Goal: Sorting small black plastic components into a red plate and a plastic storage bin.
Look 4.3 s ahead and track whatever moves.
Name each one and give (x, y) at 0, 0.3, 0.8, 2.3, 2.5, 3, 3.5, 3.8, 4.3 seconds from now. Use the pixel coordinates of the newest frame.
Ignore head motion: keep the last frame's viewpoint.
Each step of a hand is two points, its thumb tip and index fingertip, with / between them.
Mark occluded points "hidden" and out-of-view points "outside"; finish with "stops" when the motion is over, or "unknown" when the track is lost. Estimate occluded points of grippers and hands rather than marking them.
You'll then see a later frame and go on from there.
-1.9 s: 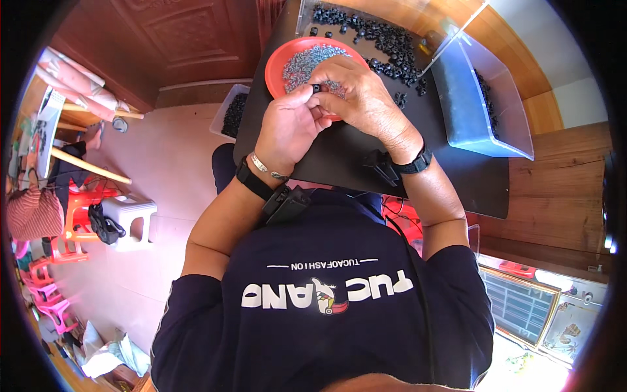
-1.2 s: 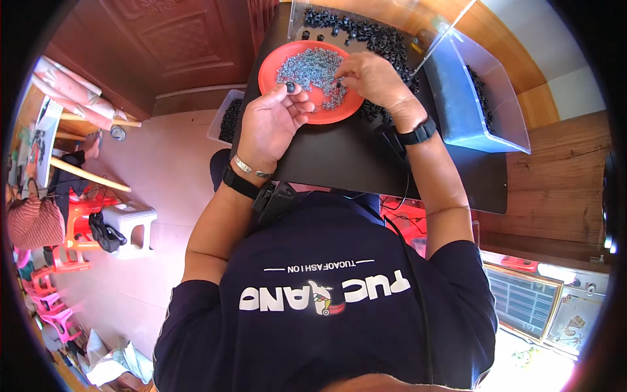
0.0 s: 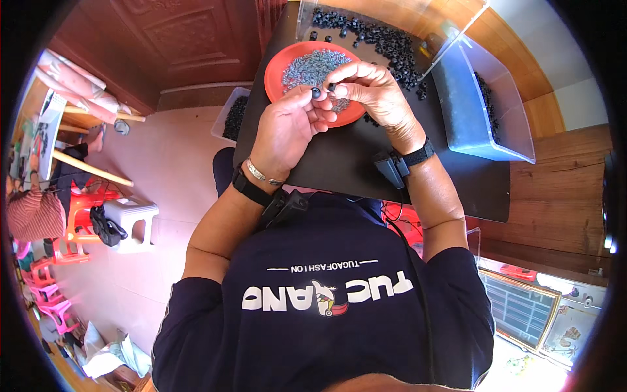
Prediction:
left hand: (304, 89)/(320, 96) (301, 88)/(318, 94) (296, 84)/(312, 90) (309, 94)/(327, 100) (311, 95)/(327, 101) (310, 95)/(325, 99) (309, 88)/(317, 90) (307, 89)/(312, 89) (305, 88)/(325, 84)
right hand: (337, 89)/(328, 80) (330, 91)/(321, 84) (332, 93)/(324, 84) (340, 95)/(331, 85) (338, 96)/(330, 87) (335, 96)/(326, 86) (325, 102)/(319, 81) (322, 101)/(319, 78) (322, 107)/(318, 82)

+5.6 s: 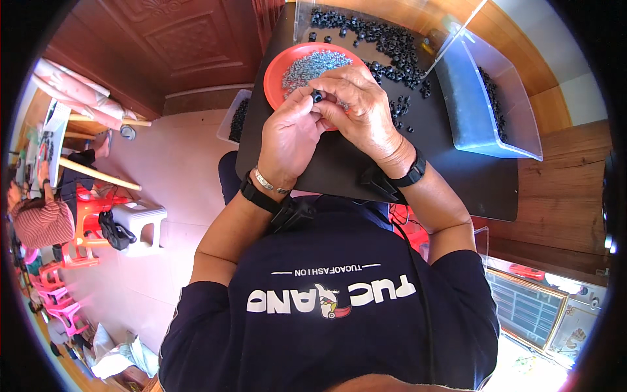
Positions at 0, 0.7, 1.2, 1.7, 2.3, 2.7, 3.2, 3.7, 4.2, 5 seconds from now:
black plastic cap: (316, 96) (316, 98) (348, 68) hidden hidden hidden hidden hidden hidden hidden
black plastic cap: hidden hidden hidden hidden hidden (360, 67) (330, 92) (329, 92) (292, 75) (283, 80)
left hand: (305, 94)/(326, 85) (303, 93)/(325, 88) (301, 92)/(324, 91) (303, 92)/(319, 95) (304, 91)/(318, 96) (314, 90)/(330, 95) (318, 90)/(332, 92) (318, 90)/(332, 89) (282, 76)/(297, 79) (272, 80)/(287, 83)
right hand: (319, 107)/(315, 84) (320, 105)/(315, 88) (353, 78)/(360, 60) (466, 63)/(468, 53) (390, 67)/(388, 66) (364, 75)/(359, 62) (333, 100)/(330, 84) (331, 102)/(329, 85) (349, 78)/(342, 71) (321, 102)/(318, 97)

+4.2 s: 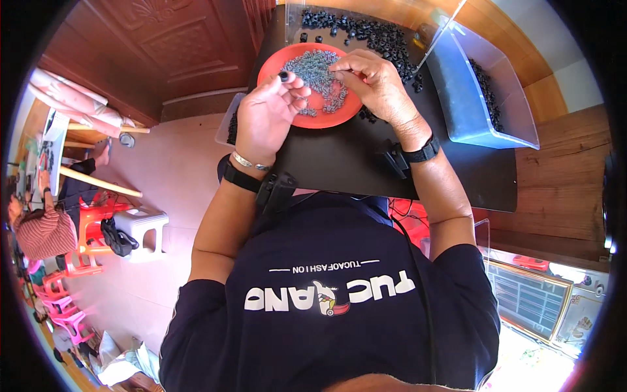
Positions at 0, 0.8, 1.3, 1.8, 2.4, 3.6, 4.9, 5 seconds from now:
black plastic cap: (284, 75) (276, 81) (277, 81) (313, 82) (314, 80) (298, 78) (310, 82) (310, 82)
left hand: (275, 76)/(289, 79) (265, 81)/(280, 83) (269, 82)/(283, 83) (303, 79)/(310, 80) (300, 77)/(313, 80) (287, 79)/(300, 78) (302, 80)/(312, 82) (298, 79)/(309, 78)
right hand: (341, 76)/(333, 68) (315, 100)/(312, 95) (326, 83)/(322, 80) (327, 85)/(325, 81) (330, 73)/(330, 70) (319, 81)/(314, 81) (325, 84)/(319, 75) (320, 88)/(313, 77)

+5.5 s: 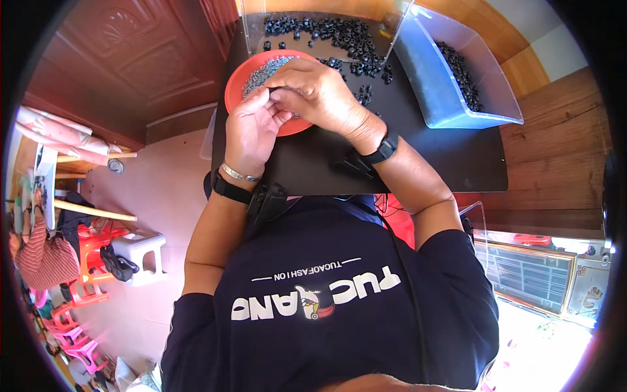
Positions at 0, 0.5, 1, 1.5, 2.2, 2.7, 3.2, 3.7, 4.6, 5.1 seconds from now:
black plastic cap: (273, 90) (263, 86) (264, 87) (277, 92) (274, 95) (278, 94) (280, 96) (279, 94) (282, 100) (282, 101)
small black plastic insert: hidden hidden (329, 66) (295, 83) (290, 84) (282, 88) hidden hidden hidden hidden
left hand: (259, 89)/(272, 84) (252, 87)/(264, 88) (254, 87)/(266, 90) (263, 93)/(282, 94) (263, 97)/(278, 98) (268, 97)/(279, 97) (271, 97)/(280, 98) (265, 94)/(278, 92) (269, 96)/(288, 94) (266, 98)/(286, 96)
right hand: (283, 90)/(275, 81) (349, 71)/(351, 67) (333, 71)/(327, 65) (301, 83)/(288, 76) (297, 82)/(287, 80) (288, 90)/(282, 87) (286, 97)/(285, 88) (287, 102)/(283, 81) (284, 110)/(284, 89) (283, 110)/(285, 89)

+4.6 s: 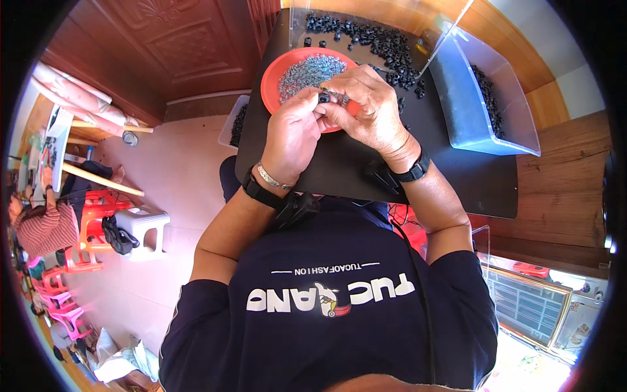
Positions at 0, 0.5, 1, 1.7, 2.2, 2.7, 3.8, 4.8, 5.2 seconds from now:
black plastic cap: (323, 97) (324, 98) (322, 100) (432, 44) hidden hidden hidden hidden hidden
black plastic cap: hidden hidden hidden hidden hidden (371, 75) (321, 92) (320, 95) (294, 83)
right hand: (324, 107)/(327, 86) (323, 107)/(330, 87) (322, 110)/(327, 90) (439, 58)/(448, 48) (429, 75)/(428, 71) (372, 82)/(377, 78) (326, 104)/(321, 82) (322, 107)/(326, 90) (351, 80)/(350, 74)

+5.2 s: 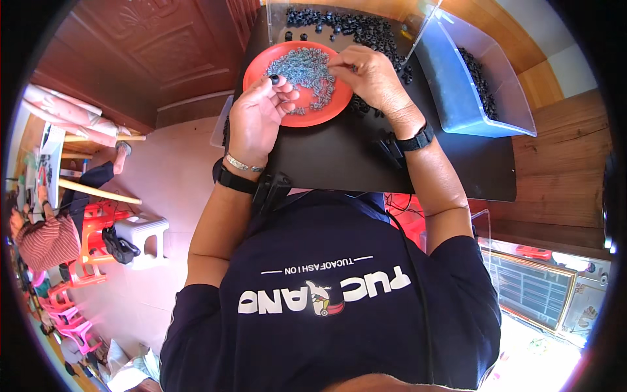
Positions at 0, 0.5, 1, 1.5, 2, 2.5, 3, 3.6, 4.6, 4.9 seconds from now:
black plastic cap: (274, 78) (273, 79) (286, 81) (299, 81) (300, 80) (301, 83) (299, 82) (296, 82) (257, 81) (258, 81)
small metal spring: hidden hidden (313, 70) (306, 78) (306, 77) (307, 81) (306, 80) (302, 81) hidden hidden
left hand: (264, 79)/(279, 82) (264, 80)/(277, 81) (274, 82)/(289, 85) (288, 82)/(302, 83) (289, 81)/(300, 84) (289, 83)/(301, 85) (287, 81)/(298, 83) (285, 81)/(297, 84) (247, 83)/(260, 83) (247, 84)/(260, 84)
right hand: (333, 70)/(332, 64) (316, 94)/(314, 90) (318, 68)/(313, 67) (309, 78)/(307, 83) (310, 75)/(307, 83) (309, 77)/(311, 87) (308, 79)/(306, 84) (311, 79)/(306, 79) (317, 86)/(314, 83) (317, 76)/(315, 72)

